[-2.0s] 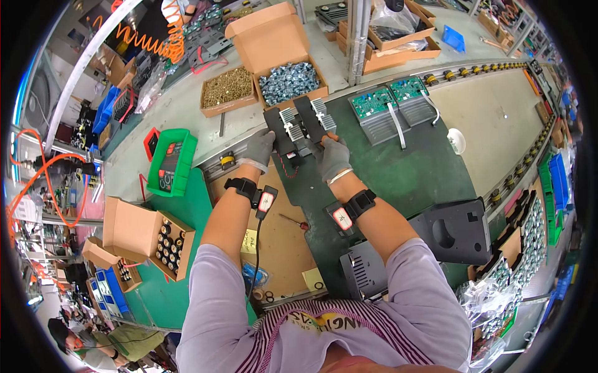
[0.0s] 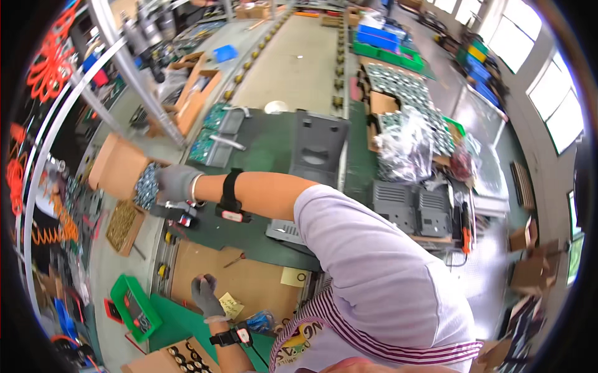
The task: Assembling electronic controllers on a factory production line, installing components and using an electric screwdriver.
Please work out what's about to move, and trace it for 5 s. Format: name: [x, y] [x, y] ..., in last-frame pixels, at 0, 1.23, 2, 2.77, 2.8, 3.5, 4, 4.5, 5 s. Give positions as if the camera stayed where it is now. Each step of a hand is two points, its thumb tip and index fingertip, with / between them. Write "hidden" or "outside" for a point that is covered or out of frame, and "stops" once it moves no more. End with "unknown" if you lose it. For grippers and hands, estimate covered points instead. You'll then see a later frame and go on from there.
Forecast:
dark grey L-shaped metal chassis: [313, 173] [318, 194] [297, 194] [289, 205] [289, 205] [312, 178] stops
green circuit board on silver bracket: hidden hidden hidden [378, 129] [378, 128] [401, 70] [293, 211] [239, 178] [195, 185]
green circuit board on silver bracket: hidden hidden hidden [375, 134] [376, 134] [396, 86] [275, 251] [228, 315] [233, 303]
left hand: [202, 280]/[204, 279] [333, 254]/[339, 256] [270, 231]/[278, 228] [260, 250]/[255, 246] [260, 251]/[255, 247] [323, 187]/[306, 171] [274, 271]/[266, 235] [237, 324]/[233, 312] [239, 317]/[236, 306]
right hand: [161, 197]/[163, 186] [318, 134]/[308, 119] [365, 97]/[362, 94] [378, 134]/[381, 119] [378, 134]/[381, 118] [414, 75]/[422, 45] [299, 225]/[280, 169] [239, 178]/[232, 163] [201, 186]/[198, 183]

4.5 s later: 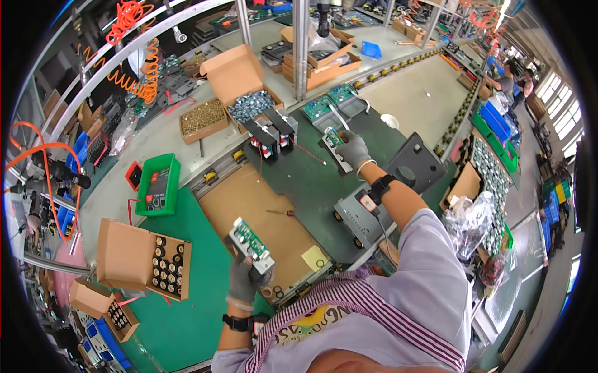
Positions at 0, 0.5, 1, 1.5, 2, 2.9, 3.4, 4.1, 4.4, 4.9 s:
green circuit board on silver bracket: [336, 149] [290, 131] [305, 134] [305, 134] [305, 134] [305, 134] [305, 134] [305, 134] [303, 129] [298, 129]
green circuit board on silver bracket: [250, 244] [259, 239] [274, 190] [336, 116] [313, 122] [310, 125] [313, 127] [312, 125] [317, 126] [317, 126]
left hand: [250, 257]/[253, 246] [253, 253]/[256, 244] [272, 206]/[266, 186] [277, 241]/[279, 237] [278, 252]/[280, 248] [287, 254]/[287, 250] [289, 254]/[290, 250] [286, 266]/[286, 262] [280, 275]/[280, 272] [261, 182]/[263, 187]
right hand: [338, 149]/[339, 135] [296, 134]/[294, 131] [297, 202]/[283, 183] [342, 133]/[343, 115] [325, 131]/[321, 117] [320, 136]/[318, 129] [322, 141]/[321, 127] [318, 144]/[319, 134] [308, 141]/[310, 134] [298, 142]/[304, 120]

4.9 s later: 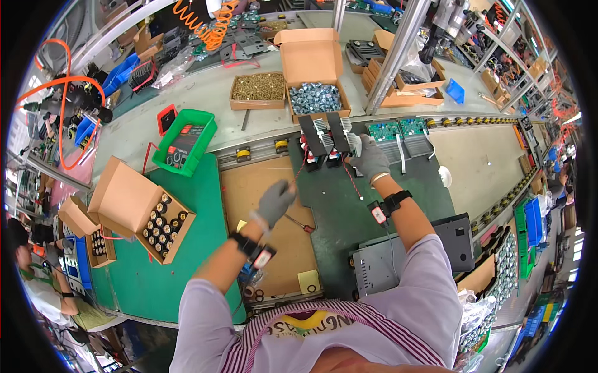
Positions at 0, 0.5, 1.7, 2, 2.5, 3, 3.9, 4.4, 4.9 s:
green circuit board on silver bracket: [355, 147] [366, 153] [351, 152] [355, 155] stops
green circuit board on silver bracket: [376, 154] [376, 154] [376, 154] [367, 148] [360, 153] [371, 151] stops
dark green conveyor pallet: [374, 205] [374, 205] [374, 205] [374, 205] [374, 205] [374, 205] [412, 222] [475, 202] [545, 205]
left hand: [293, 189]/[292, 193] [309, 154]/[311, 152] [281, 214]/[282, 218] [279, 221]/[280, 222] [278, 230]/[278, 231] [272, 253]/[274, 254] [332, 273]/[330, 269] [419, 227]/[418, 225] [485, 199]/[469, 206]
right hand: [349, 162]/[365, 140] [340, 151]/[356, 140] [356, 169]/[353, 162] [363, 166]/[367, 149] [362, 170]/[369, 156] [374, 198]/[374, 173] [386, 360]/[390, 345] [402, 372]/[407, 361] outside/[416, 371]

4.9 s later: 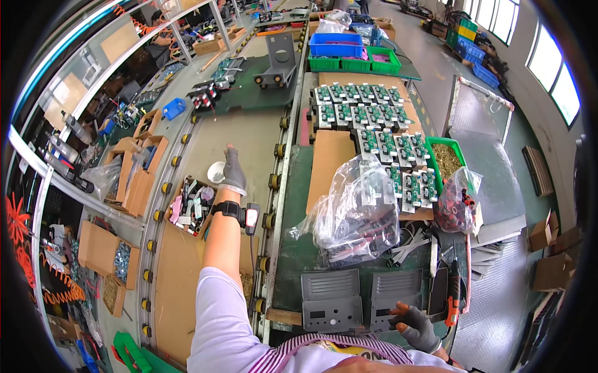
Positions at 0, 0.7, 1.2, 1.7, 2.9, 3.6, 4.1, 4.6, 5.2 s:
left hand: [226, 145]/[238, 161] [219, 184]/[224, 177] [311, 295]/[303, 289] [305, 290]/[293, 268] outside [464, 370]/[462, 366] outside unknown
right hand: [399, 326]/[400, 303] [389, 349]/[390, 325] outside/[397, 358] [415, 291]/[421, 277] unknown

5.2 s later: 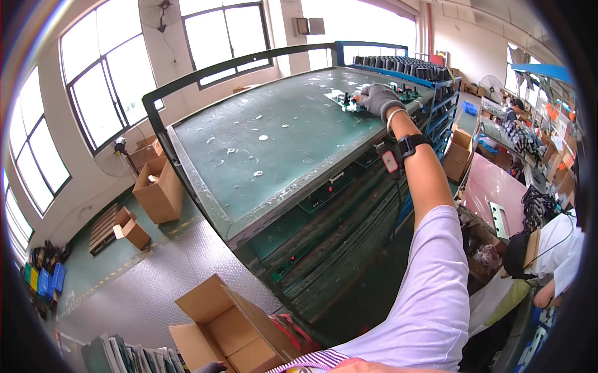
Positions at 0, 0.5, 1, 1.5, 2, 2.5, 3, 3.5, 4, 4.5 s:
green board with digital display: [346, 101] [345, 109] [288, 257] outside hidden hidden hidden hidden hidden hidden
green board with digital display: [366, 97] [365, 107] [347, 238] outside hidden hidden hidden hidden hidden hidden
left hand: outside/[223, 368] [240, 371]/[235, 363] [244, 370]/[237, 359] outside unknown
right hand: [357, 98]/[364, 97] [332, 101]/[336, 103] [158, 196]/[160, 194] [168, 230]/[168, 226] unknown

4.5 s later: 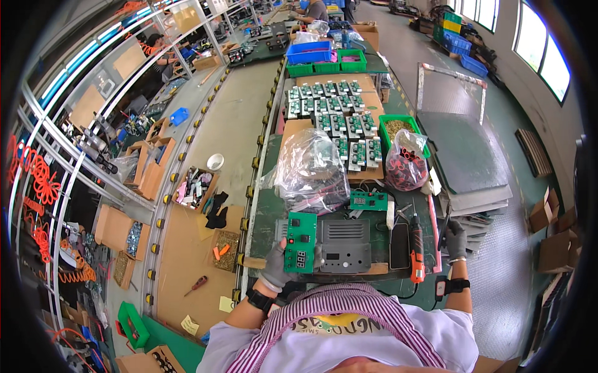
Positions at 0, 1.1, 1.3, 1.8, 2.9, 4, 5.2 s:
green board with digital display: [301, 242] [299, 233] [299, 233] [303, 226] [306, 246] [298, 255] [298, 255]
green board with digital display: [369, 200] [369, 200] [369, 200] [369, 200] [369, 200] [369, 200] [378, 241]
small cutting pliers: [445, 231] [329, 247] [330, 245] [303, 276] [402, 277] [441, 236] [409, 214]
left hand: [283, 238]/[312, 236] [275, 230]/[307, 224] [276, 228]/[309, 223] [284, 220]/[310, 219] [295, 256]/[304, 247] [339, 231]/[343, 213] [371, 249]/[366, 227]
right hand: [446, 229]/[445, 224] [350, 249]/[336, 233] [348, 252]/[335, 236] [343, 282]/[320, 276] [396, 302]/[399, 272] [439, 247]/[441, 231] [395, 227]/[392, 214]

